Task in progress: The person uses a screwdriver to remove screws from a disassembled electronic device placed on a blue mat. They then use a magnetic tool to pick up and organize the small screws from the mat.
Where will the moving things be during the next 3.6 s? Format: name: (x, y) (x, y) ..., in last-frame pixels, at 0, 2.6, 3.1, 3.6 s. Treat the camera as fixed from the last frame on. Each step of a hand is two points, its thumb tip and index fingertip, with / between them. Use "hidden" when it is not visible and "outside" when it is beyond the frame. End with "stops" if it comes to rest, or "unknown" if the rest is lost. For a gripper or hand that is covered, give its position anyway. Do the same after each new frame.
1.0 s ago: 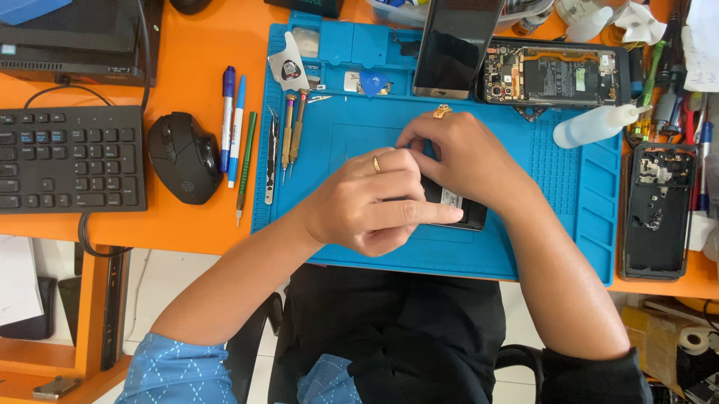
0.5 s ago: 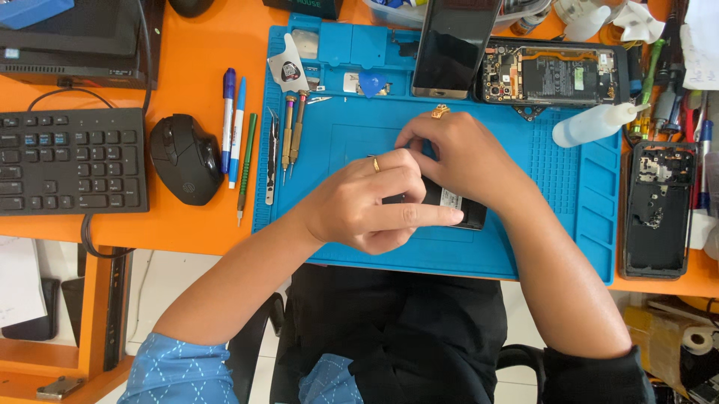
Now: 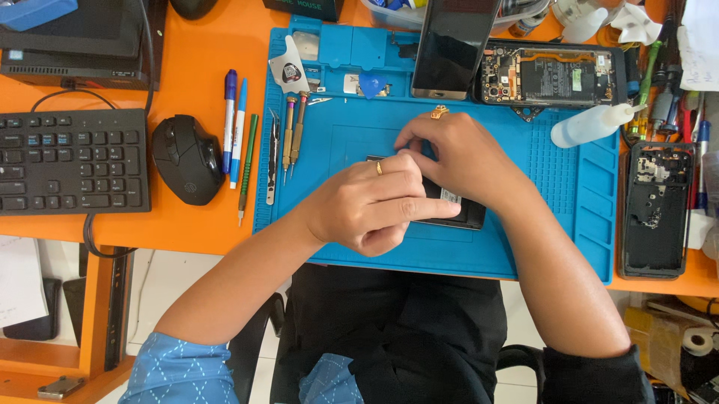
left hand: (408, 205)/(453, 208) (396, 193)/(427, 191) stops

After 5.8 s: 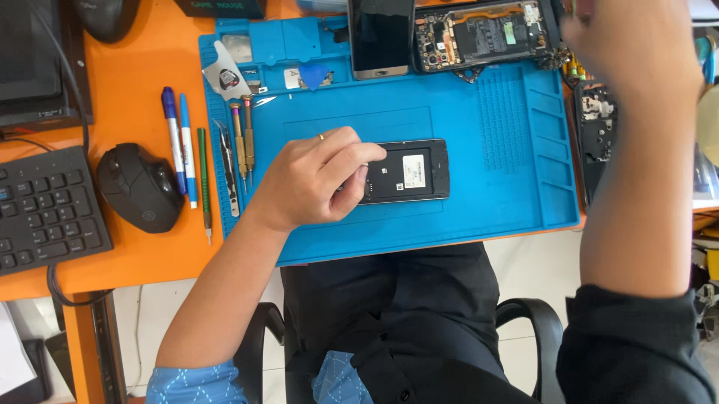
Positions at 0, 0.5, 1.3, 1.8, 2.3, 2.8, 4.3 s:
gold precision screwdriver: hidden (367, 186) (353, 156) (367, 171) (382, 180) (301, 93) (352, 126)
magnet covered in small screws: (552, 58) (564, 54) (603, 49) (403, 99) (391, 107) (386, 103) (380, 115)
left hand: (359, 166)/(380, 161) (361, 160)/(380, 156) (373, 172)/(380, 140) (380, 195)/(391, 172) (381, 199)/(384, 187) (312, 104)/(305, 88) (367, 129)/(357, 121)

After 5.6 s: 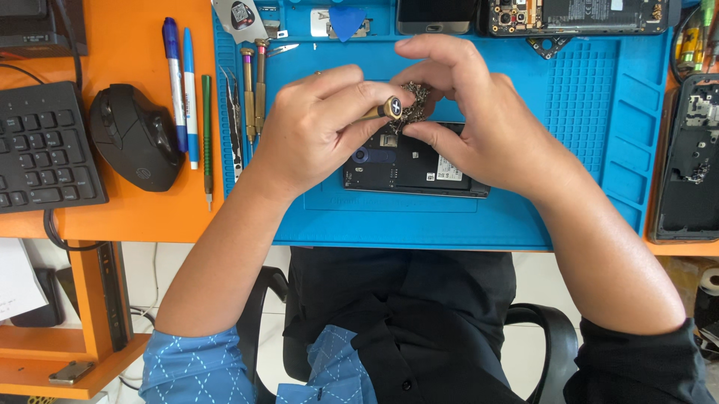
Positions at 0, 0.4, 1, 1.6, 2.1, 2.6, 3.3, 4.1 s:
gold precision screwdriver: (377, 111) (383, 108) (343, 71) (304, 58) (310, 49) (337, 66) (342, 70) (348, 94)
magnet covered in small screws: (412, 102) (412, 106) (450, 54) (454, 62) (464, 76) (447, 96) (445, 94) (451, 91)
left hand: (395, 111)/(403, 97) (397, 113)/(389, 104) (354, 80)/(337, 76) (303, 26)/(305, 24) (312, 29)/(314, 31) (331, 56)/(338, 56) (343, 62)/(354, 67) (382, 113)/(354, 70)
right hand: (406, 131)/(407, 51) (412, 134)/(401, 57) (439, 74)/(467, 26) (462, 68)/(438, 41) (419, 81)/(428, 77) (392, 104)/(399, 87) (395, 102)/(405, 98) (404, 108)/(408, 85)

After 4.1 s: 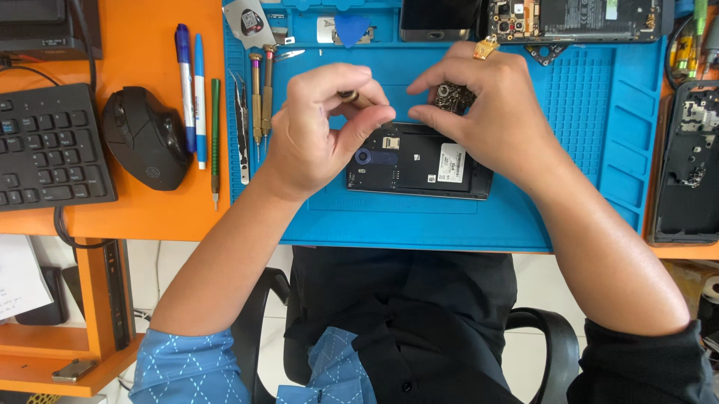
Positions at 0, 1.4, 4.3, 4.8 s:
magnet covered in small screws: (453, 98) (451, 100) hidden (541, 44)
left hand: (387, 117)/(360, 75) (411, 128)/(428, 107) (504, 185)/(541, 171) (535, 211)/(571, 202)

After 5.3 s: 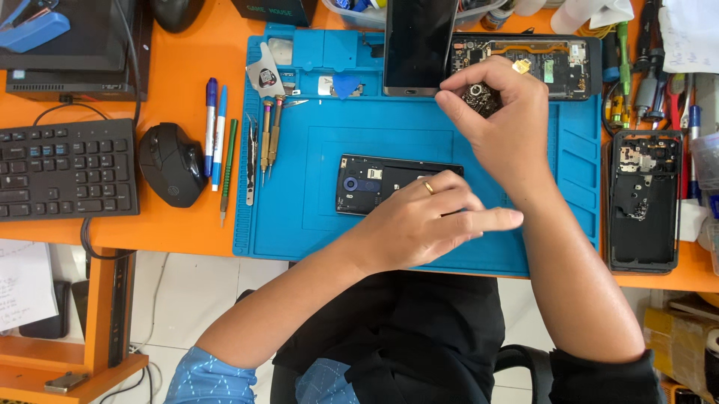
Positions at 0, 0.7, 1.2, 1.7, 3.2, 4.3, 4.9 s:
gold precision screwdriver: hidden (326, 69) (329, 107) (317, 101) (374, 131) (374, 136) (374, 129)
magnet covered in small screws: (480, 99) (427, 117) (408, 129) (405, 132) (412, 121) stops
left hand: (479, 219)/(511, 215) (355, 92)/(339, 55) (349, 116)/(341, 97) (346, 113)/(331, 95) (404, 143)/(396, 123) (399, 140)/(391, 134) (393, 136)/(389, 132)
right hand: (442, 91)/(446, 89) (420, 136)/(403, 88) (396, 154)/(400, 111) (394, 149)/(406, 119) (411, 146)/(429, 100) (412, 147)/(432, 98) (412, 145)/(433, 94)

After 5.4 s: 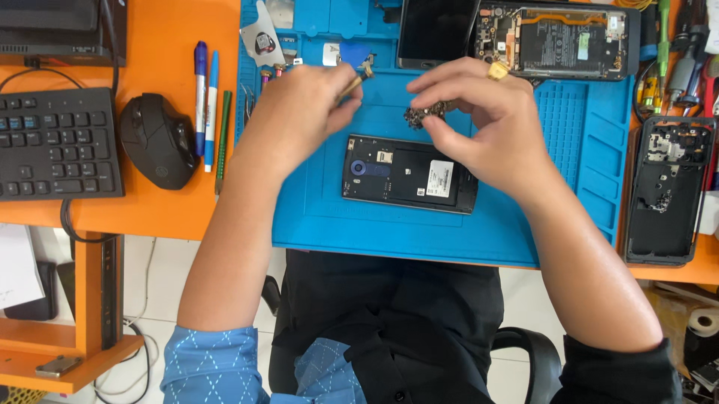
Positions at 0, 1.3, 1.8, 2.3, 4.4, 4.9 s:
gold precision screwdriver: (349, 86) (357, 66) (360, 71) (365, 79) (509, 127) (525, 123)
magnet covered in small screws: (426, 112) (415, 114) (411, 119) (414, 110) hidden hidden
left hand: (353, 99)/(346, 100) (368, 61)/(368, 59) (379, 71)/(378, 70) (389, 85)/(390, 82) (518, 142)/(544, 119) (521, 127)/(566, 111)
right hand: (425, 113)/(414, 107) (391, 118)/(400, 114) (396, 117)/(407, 116) (394, 127)/(407, 102) unknown

